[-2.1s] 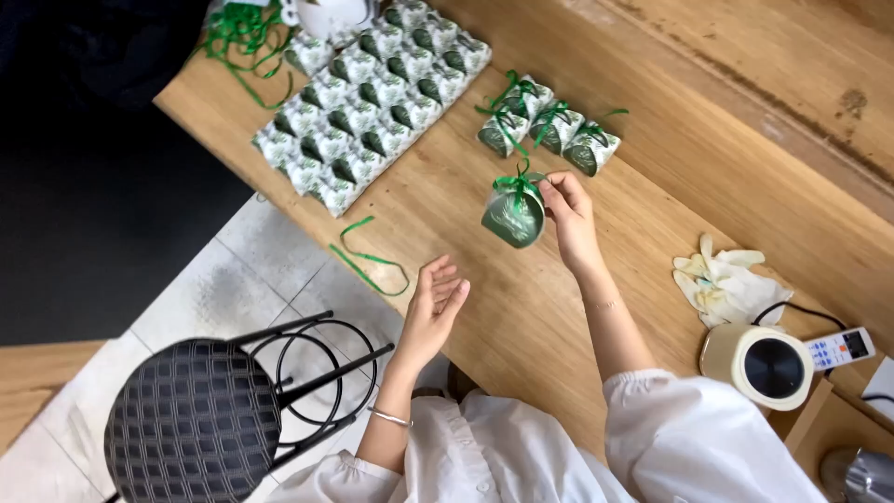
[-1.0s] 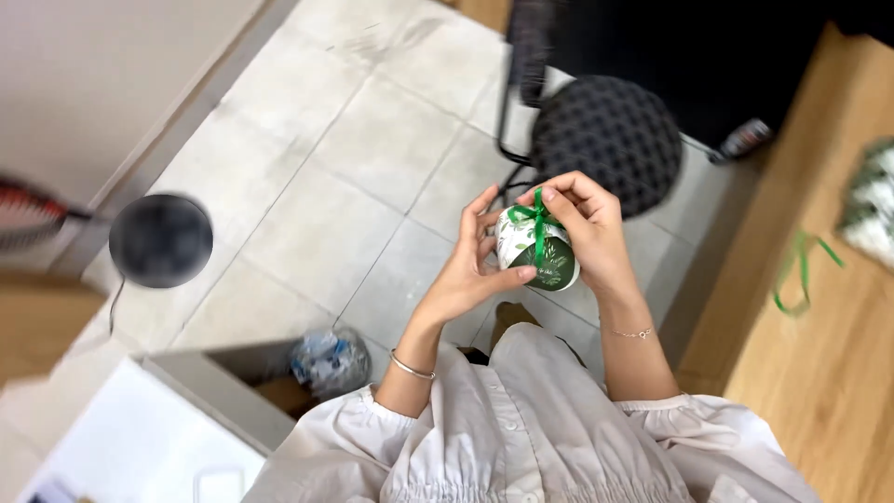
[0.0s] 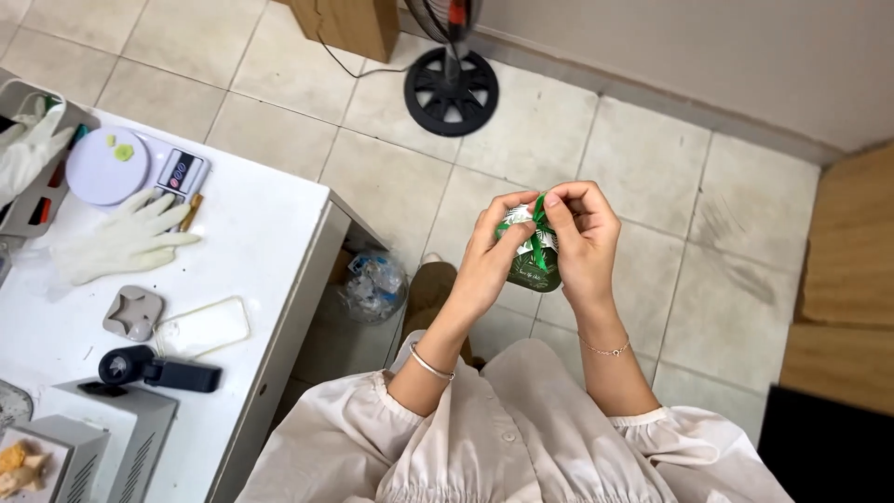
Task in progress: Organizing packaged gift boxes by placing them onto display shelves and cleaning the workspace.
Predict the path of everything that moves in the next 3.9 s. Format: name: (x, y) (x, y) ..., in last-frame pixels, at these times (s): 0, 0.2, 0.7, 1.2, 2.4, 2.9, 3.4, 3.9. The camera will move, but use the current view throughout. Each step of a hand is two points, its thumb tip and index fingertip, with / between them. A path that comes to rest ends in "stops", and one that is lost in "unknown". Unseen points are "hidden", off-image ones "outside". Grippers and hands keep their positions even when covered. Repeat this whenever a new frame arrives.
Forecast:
green and white gift box with ribbon: (532, 251) (495, 163) outside outside outside outside outside outside
left hand: (527, 225)/(533, 199) (482, 121)/(487, 100) outside outside outside outside outside outside
right hand: (550, 195)/(550, 198) (503, 90)/(501, 95) outside outside outside outside outside outside

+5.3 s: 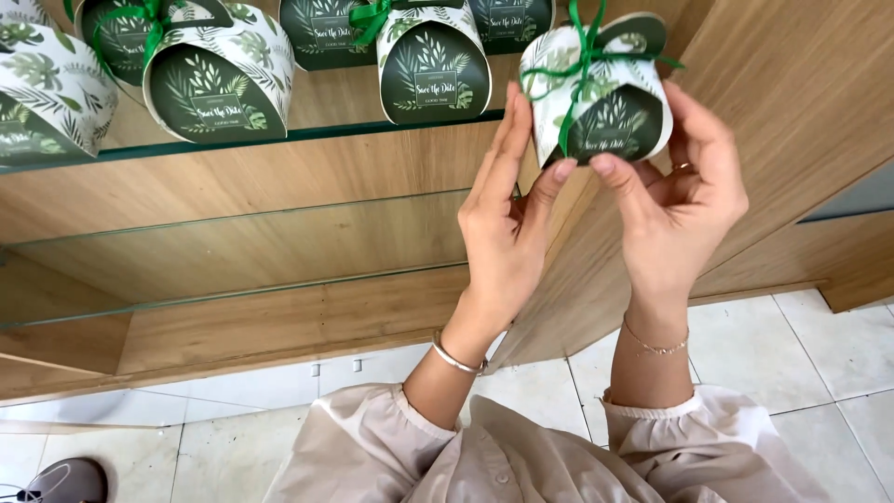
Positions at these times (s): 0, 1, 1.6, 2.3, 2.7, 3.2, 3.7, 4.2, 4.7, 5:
green and white gift box with ribbon: (598, 95) (595, 60) (588, 65) hidden hidden hidden hidden hidden hidden hidden
left hand: (565, 166)/(523, 95) (549, 114)/(538, 58) (582, 327)/(594, 293) outside outside outside outside outside outside outside
right hand: (595, 148)/(661, 95) (594, 105)/(621, 95) (618, 308)/(636, 296) outside outside outside outside outside outside outside

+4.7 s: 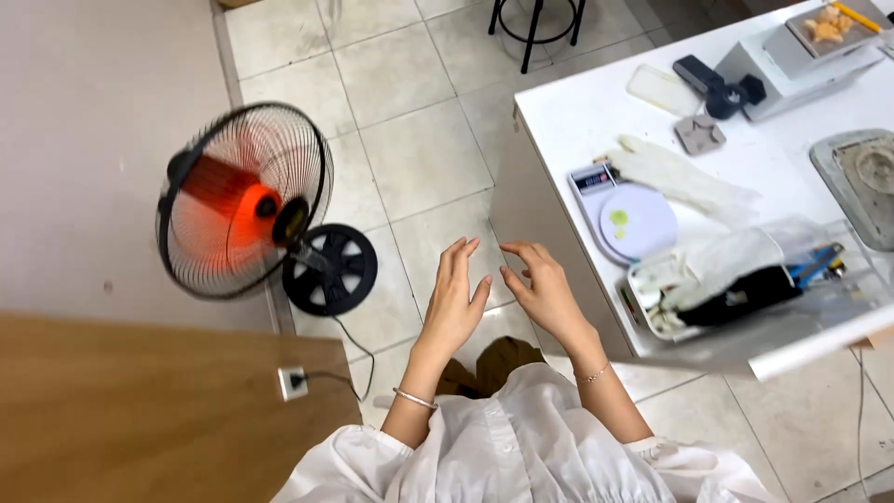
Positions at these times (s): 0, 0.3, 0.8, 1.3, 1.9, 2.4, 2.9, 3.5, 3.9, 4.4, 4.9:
left hand: (490, 280)/(476, 239) (476, 148)/(465, 109) outside outside outside outside outside outside outside outside outside
right hand: (503, 269)/(502, 246) (494, 147)/(495, 129) outside outside outside outside outside outside outside outside outside

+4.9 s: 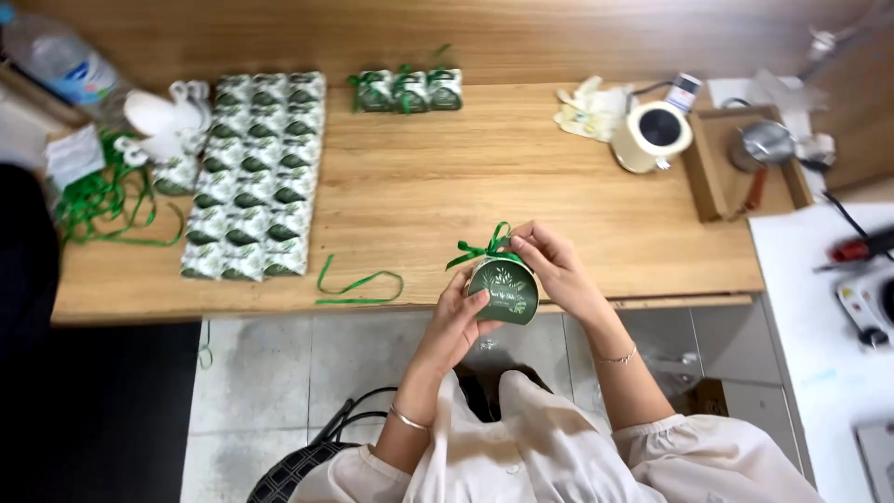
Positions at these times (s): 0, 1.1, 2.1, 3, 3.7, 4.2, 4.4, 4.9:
green and white gift box with ribbon: (503, 286) outside outside outside outside outside outside outside
left hand: (483, 292)/(487, 259) outside outside outside outside outside outside outside
right hand: (517, 241)/(509, 246) outside outside outside outside outside outside outside

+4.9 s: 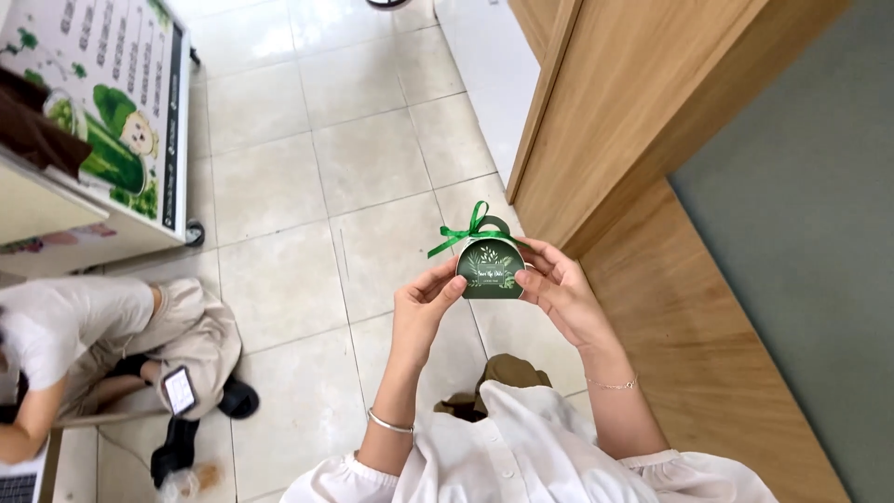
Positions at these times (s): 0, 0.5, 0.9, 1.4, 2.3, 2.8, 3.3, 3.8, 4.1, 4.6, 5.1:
green and white gift box with ribbon: (490, 264) (467, 35) outside outside outside outside outside outside outside hidden hidden
left hand: (462, 279)/(459, 258) (449, 55)/(444, 46) outside outside outside outside outside outside outside outside outside/(383, 2)
right hand: (522, 271)/(513, 242) (486, 37)/(481, 25) outside outside outside outside outside outside outside outside (360, 1)/(366, 14)

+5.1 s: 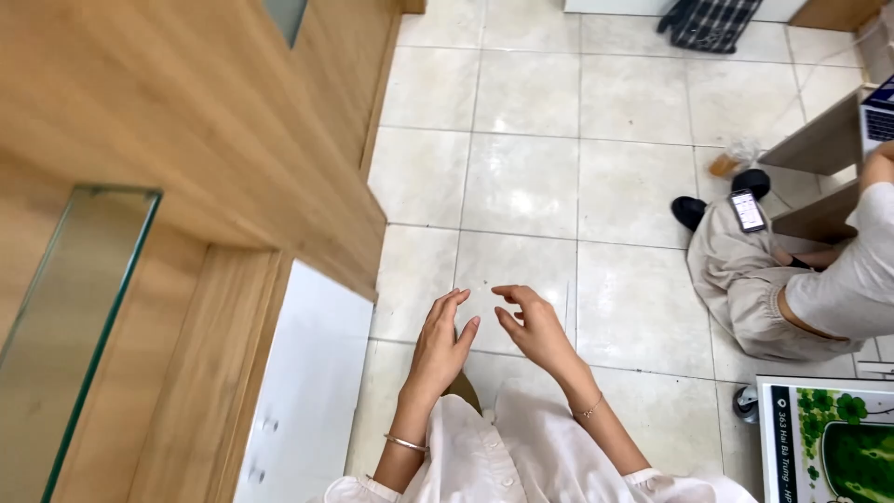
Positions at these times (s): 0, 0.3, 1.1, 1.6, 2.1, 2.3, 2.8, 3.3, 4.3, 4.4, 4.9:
left hand: (476, 320)/(466, 290) (494, 192)/(489, 170) outside outside outside outside outside outside outside outside outside
right hand: (496, 308)/(494, 290) (511, 193)/(511, 179) outside outside outside outside outside outside outside outside outside

